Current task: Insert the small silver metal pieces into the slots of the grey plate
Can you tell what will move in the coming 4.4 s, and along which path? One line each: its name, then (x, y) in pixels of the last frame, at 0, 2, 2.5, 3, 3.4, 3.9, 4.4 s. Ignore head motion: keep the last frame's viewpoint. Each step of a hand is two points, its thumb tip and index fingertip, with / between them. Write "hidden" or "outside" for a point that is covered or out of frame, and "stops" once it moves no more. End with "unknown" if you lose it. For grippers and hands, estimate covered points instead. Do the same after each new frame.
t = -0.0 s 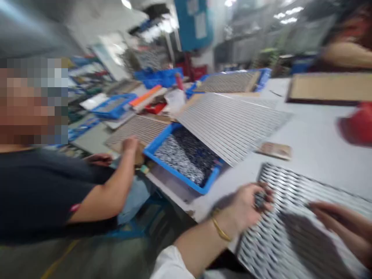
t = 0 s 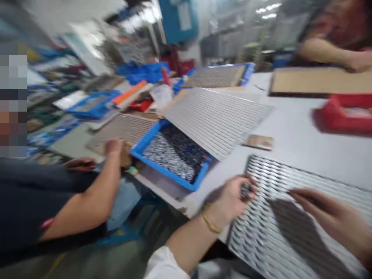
handful of small silver metal pieces: (245, 191) (243, 199) (247, 201) (252, 204) (248, 193) stops
left hand: (252, 183)/(252, 179) (245, 190)/(244, 184) unknown

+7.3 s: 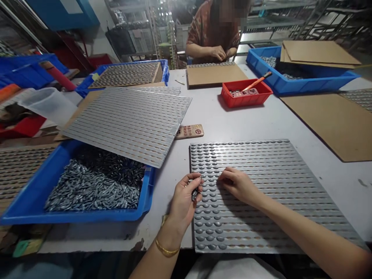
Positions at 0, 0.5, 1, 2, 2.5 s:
handful of small silver metal pieces: (194, 191) (195, 199) (199, 204) (192, 192) (197, 194)
left hand: (202, 179)/(200, 175) (204, 188)/(199, 184) (207, 191)/(204, 184) (198, 179)/(198, 173) (207, 182)/(203, 178)

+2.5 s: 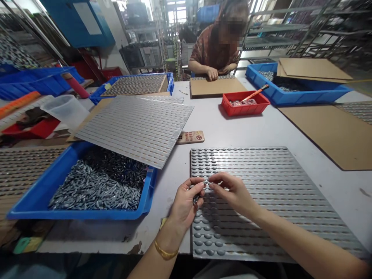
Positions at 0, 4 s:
handful of small silver metal pieces: (196, 196) (183, 192)
left hand: (205, 184)/(203, 181) (190, 181)/(189, 176)
right hand: (213, 185)/(210, 183) (225, 190)/(223, 187)

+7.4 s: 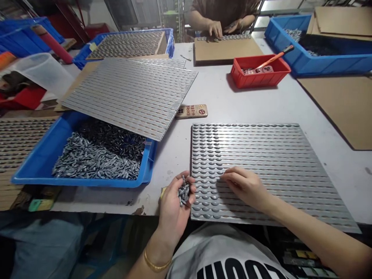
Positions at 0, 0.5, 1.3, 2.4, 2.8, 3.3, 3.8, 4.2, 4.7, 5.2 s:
handful of small silver metal pieces: (184, 192) (196, 202) (206, 207) (192, 210) (195, 215) (192, 214) (194, 213) (200, 212) (185, 204) (195, 208)
left hand: (185, 179)/(189, 174) (202, 187)/(204, 181) (219, 195)/(218, 195) (198, 192)/(198, 195) (201, 195)/(203, 192) (199, 195)/(200, 192) (201, 196)/(202, 191) (215, 206)/(211, 206) (185, 189)/(189, 185) (199, 194)/(200, 194)
right hand: (230, 179)/(222, 181) (228, 181)/(220, 181) (228, 200)/(217, 195) (233, 190)/(231, 188) (230, 188)/(227, 189) (227, 188)/(220, 186) (227, 189)/(220, 186) (223, 211)/(216, 214) (230, 193)/(220, 191) (230, 193)/(222, 192)

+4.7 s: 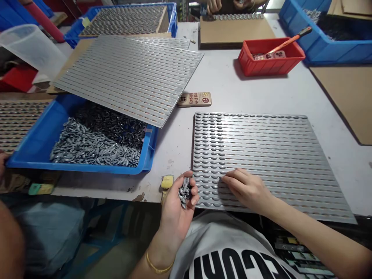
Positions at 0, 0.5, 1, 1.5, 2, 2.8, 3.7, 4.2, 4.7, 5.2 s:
handful of small silver metal pieces: (185, 192) (195, 196) (200, 201) (204, 199) (203, 203) (202, 201) (190, 207) (198, 216) (204, 213) (206, 212)
left hand: (186, 178)/(190, 174) (200, 183)/(201, 183) (209, 187)/(206, 193) (217, 189)/(215, 192) (215, 189)/(213, 195) (216, 194)/(212, 194) (189, 190)/(193, 184) (203, 197)/(206, 192) (212, 200)/(211, 198) (219, 202)/(217, 204)
right hand: (230, 183)/(221, 181) (231, 183)/(222, 182) (217, 194)/(210, 195) (225, 197)/(220, 194) (234, 189)/(225, 188) (229, 192)/(222, 189) (235, 195)/(224, 193) (234, 200)/(222, 194) (234, 197)/(221, 192) (225, 208)/(221, 209)

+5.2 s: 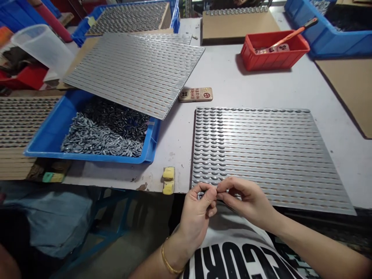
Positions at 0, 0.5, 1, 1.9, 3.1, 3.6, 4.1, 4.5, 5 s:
handful of small silver metal pieces: (203, 198) (205, 208) (208, 208) (209, 210) (210, 217) (217, 223) (212, 225) (209, 226) (213, 211)
left hand: (216, 188)/(214, 192) (208, 193)/(212, 189) (214, 192)/(218, 193) (227, 205)/(221, 205) (212, 204)/(212, 203) (216, 203)/(220, 208) (212, 209)/(217, 208) (215, 210)/(219, 214) (222, 201)/(221, 202)
right hand: (221, 194)/(218, 195) (233, 190)/(222, 187) (232, 194)/(222, 191) (234, 209)/(222, 204) (232, 196)/(222, 194) (228, 211)/(217, 212) (237, 204)/(228, 202) (234, 205)/(223, 201) (240, 205)/(230, 199)

